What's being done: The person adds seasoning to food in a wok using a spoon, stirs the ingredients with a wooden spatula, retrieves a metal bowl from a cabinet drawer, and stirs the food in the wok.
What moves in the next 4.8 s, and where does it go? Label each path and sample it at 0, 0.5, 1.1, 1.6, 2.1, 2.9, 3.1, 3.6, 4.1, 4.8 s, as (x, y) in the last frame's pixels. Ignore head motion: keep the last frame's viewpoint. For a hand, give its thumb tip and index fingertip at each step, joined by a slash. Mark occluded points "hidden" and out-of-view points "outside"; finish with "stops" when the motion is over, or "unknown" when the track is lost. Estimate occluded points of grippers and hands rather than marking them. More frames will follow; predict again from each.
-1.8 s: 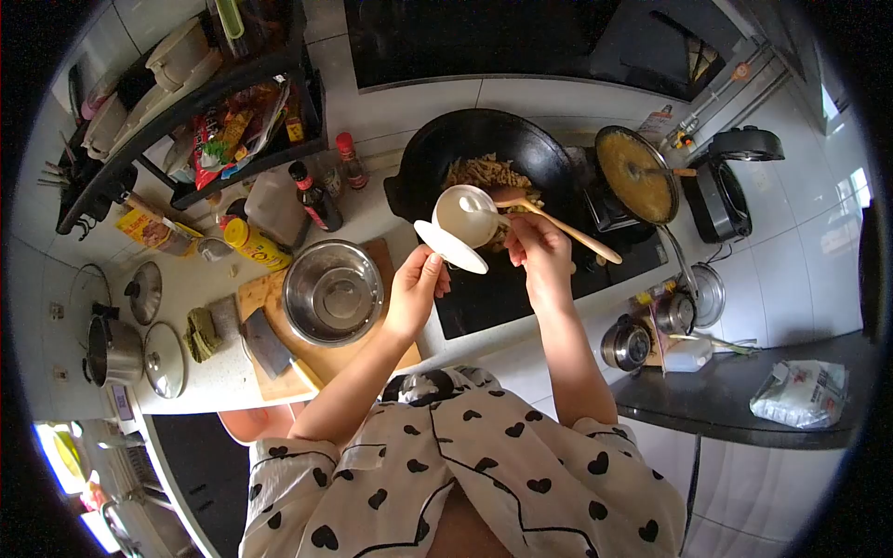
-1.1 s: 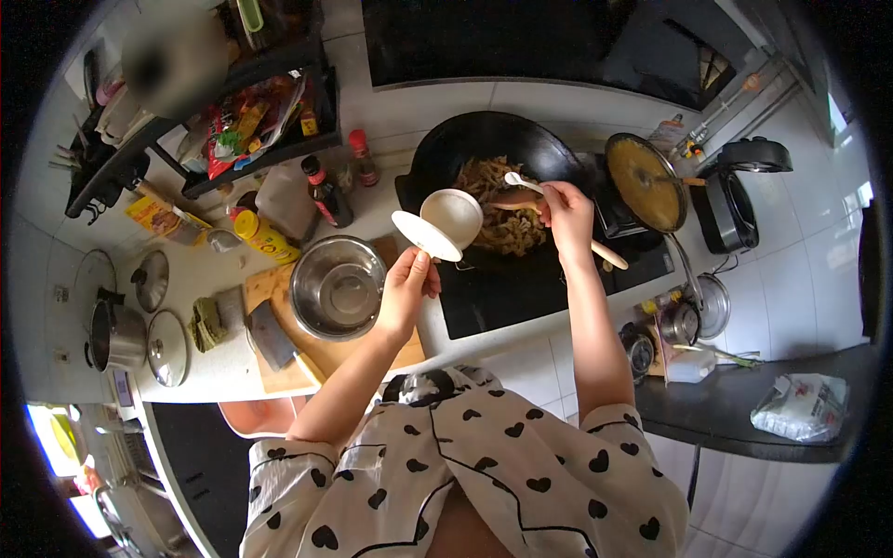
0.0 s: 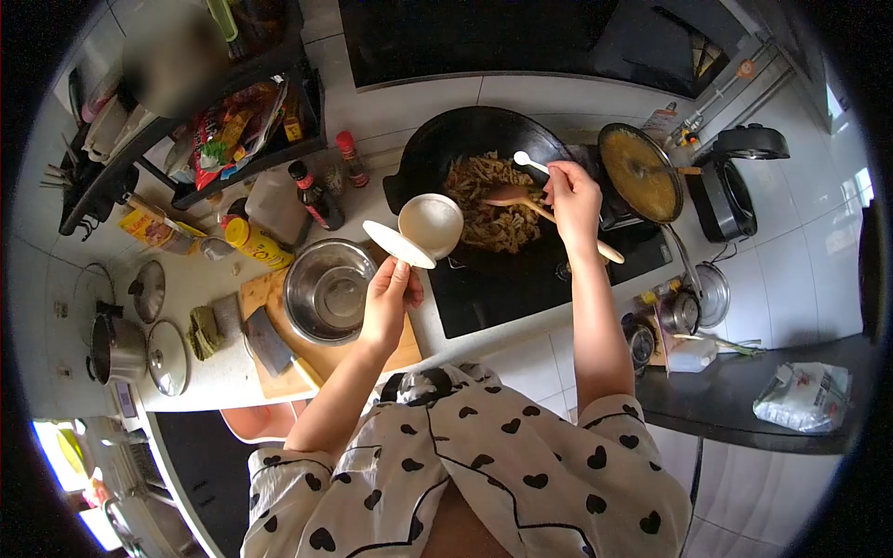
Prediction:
white seasoning jar with hinged lid: (428, 227) (423, 229) (423, 233) (424, 237) (432, 237) (371, 240) (342, 238) (296, 230) (151, 221) (96, 135)
small white seasoning spoon: (530, 162) (530, 162) (532, 167) (522, 169) (451, 215) (412, 215) (385, 214) (333, 189) (162, 164) hidden
left hand: (402, 261)/(416, 268) (396, 263)/(412, 270) (394, 268)/(411, 275) (395, 270)/(412, 279) (401, 272)/(418, 282) (335, 279)/(353, 289) (314, 280)/(332, 296) (248, 279)/(287, 287) (138, 279)/(157, 281) (78, 179)/(87, 176)
right hand: (553, 169)/(547, 169) (556, 170)/(550, 170) (555, 177)/(550, 176) (552, 179)/(544, 178) (489, 211)/(480, 214) (425, 234)/(406, 237) (357, 289)/(374, 229) (309, 270)/(325, 209) (166, 258)/(173, 190) (101, 143)/(121, 93)

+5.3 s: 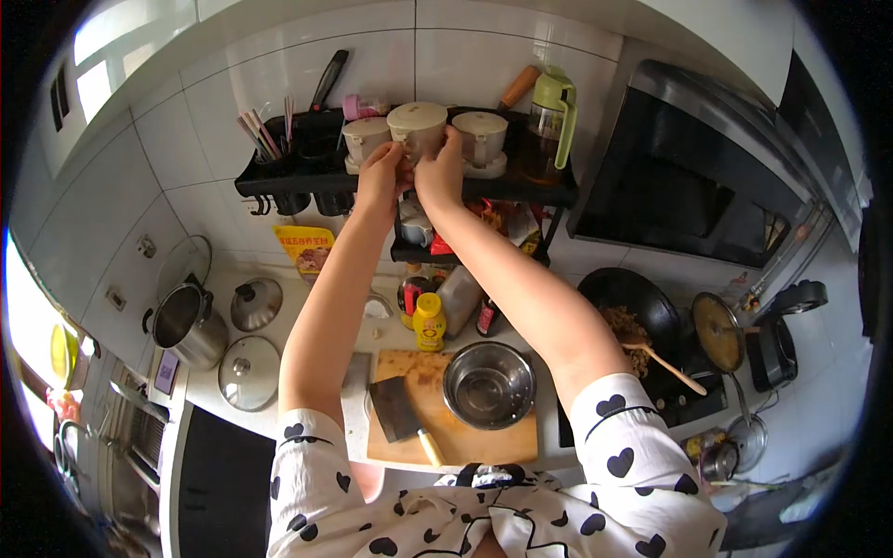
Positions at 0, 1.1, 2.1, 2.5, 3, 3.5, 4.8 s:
wooden spatula: (664, 364) (664, 364) (664, 364) (662, 356) (657, 353) (670, 330) (638, 302)
left hand: (397, 144)/(405, 148) (412, 180)/(411, 162) (618, 298)/(606, 299) unknown
right hand: (424, 151)/(448, 125) (443, 176)/(446, 149) (669, 320)/(662, 311) (685, 379)/(689, 364) (675, 375)/(683, 355) (700, 345)/(694, 333) (675, 290)/(660, 290)

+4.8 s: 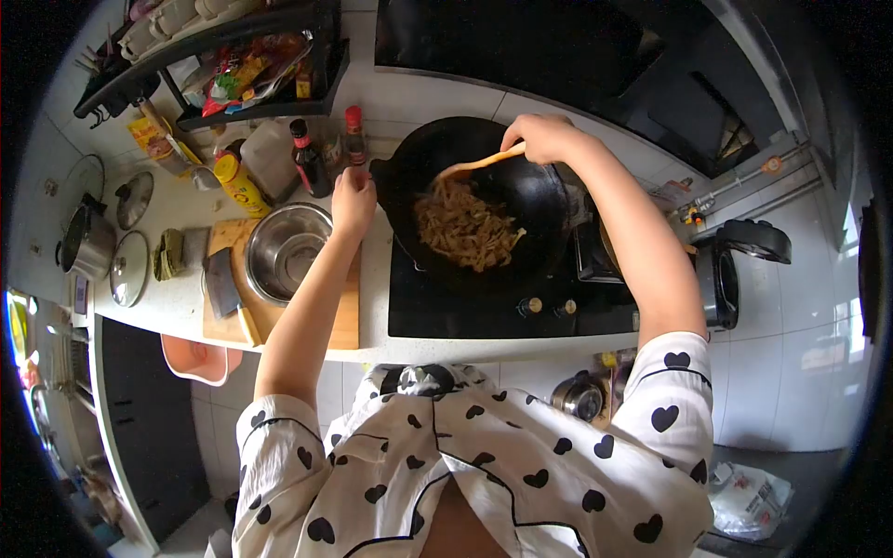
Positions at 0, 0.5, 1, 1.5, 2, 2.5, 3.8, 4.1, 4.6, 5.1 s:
wooden spatula: (481, 162) (458, 182) (430, 202) (541, 210) (527, 235) (511, 224) (505, 183) (546, 184) (519, 191) (478, 157)
right hand: (536, 151)/(513, 148) (485, 169)/(487, 171) (455, 179)/(459, 179) (599, 210)/(580, 208) (585, 252)/(562, 238) (563, 255)/(541, 238) (532, 190)/(529, 195) (586, 197)/(579, 194) (562, 206)/(549, 189) (537, 155)/(512, 146)

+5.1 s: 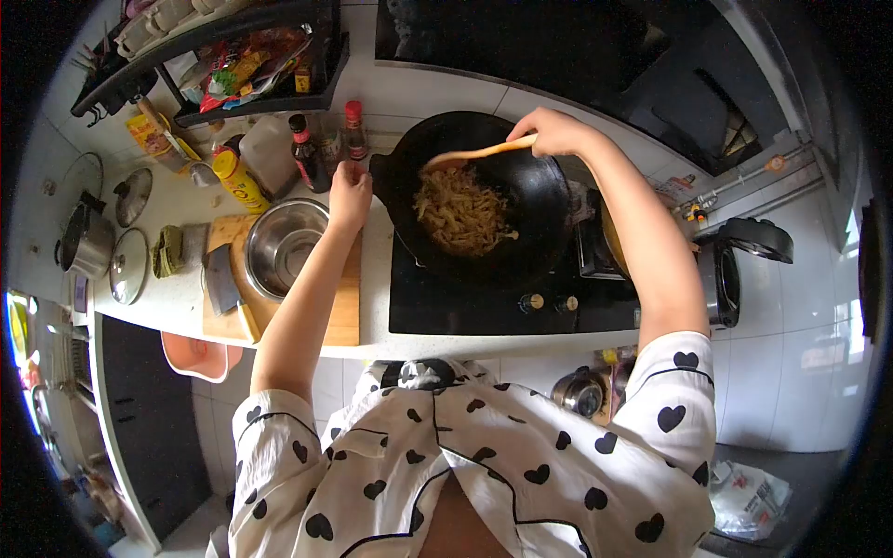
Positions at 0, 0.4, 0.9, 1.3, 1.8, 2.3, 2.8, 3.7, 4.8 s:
wooden spatula: (480, 152) (458, 146) (488, 168) (461, 185) (556, 223) (533, 211) (529, 222) (516, 224) (520, 179)
right hand: (540, 150)/(515, 141) (498, 134)/(487, 134) (531, 147)/(514, 150) (480, 172)/(483, 172) (628, 241)/(603, 229) (596, 234)/(572, 215) (586, 247)/(565, 227) (567, 249)/(546, 229) (563, 184)/(555, 181)

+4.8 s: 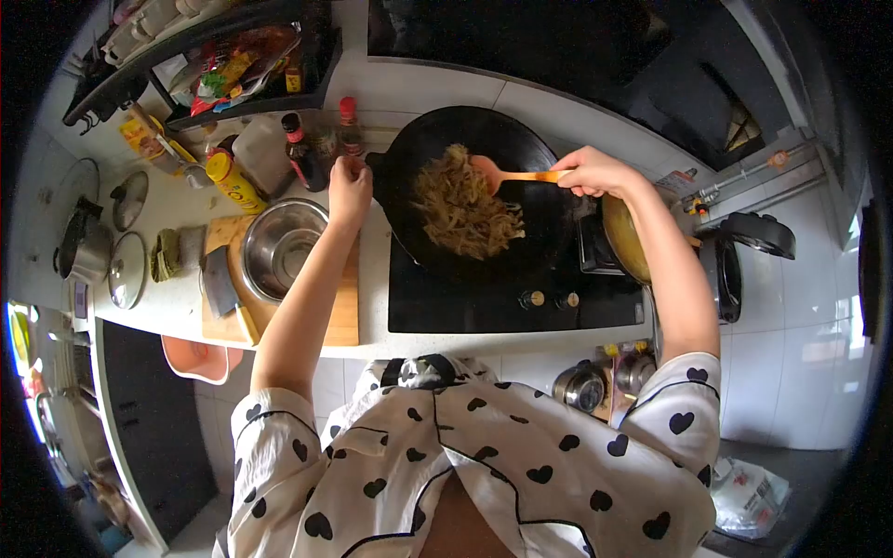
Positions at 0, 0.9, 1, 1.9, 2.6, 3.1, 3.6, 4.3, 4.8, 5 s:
wooden spatula: (519, 176) (467, 142) (443, 158) (459, 192) (575, 252) (545, 258) (511, 176) (533, 217) (532, 225) (516, 186)
right hand: (564, 182)/(555, 178) (523, 126)/(498, 125) (493, 142)/(471, 143) (476, 167)/(475, 169) (644, 265)/(617, 254) (604, 270)/(581, 257) (537, 176)/(534, 186) (580, 256)/(567, 229) (571, 255)/(555, 232) (562, 230)/(547, 204)

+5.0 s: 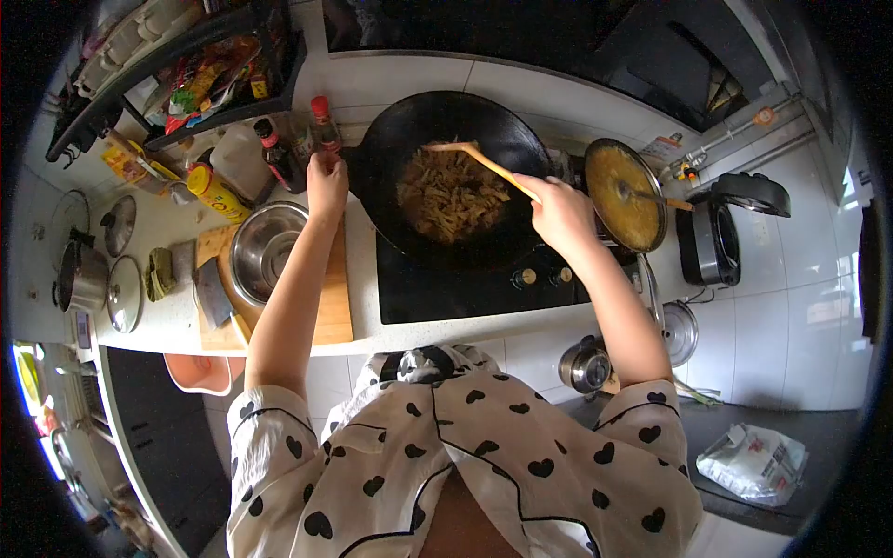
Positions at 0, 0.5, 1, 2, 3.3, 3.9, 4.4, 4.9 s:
wooden spatula: (490, 163) (494, 161) (496, 203) (490, 192) (483, 180) (496, 206) (487, 196) (495, 212)
right hand: (542, 203)/(523, 177) (539, 206)/(522, 182) (545, 233)/(525, 212) (546, 224)/(523, 201) (527, 221)/(510, 197) (547, 238)/(527, 217) (533, 229)/(513, 207) (551, 233)/(529, 218)

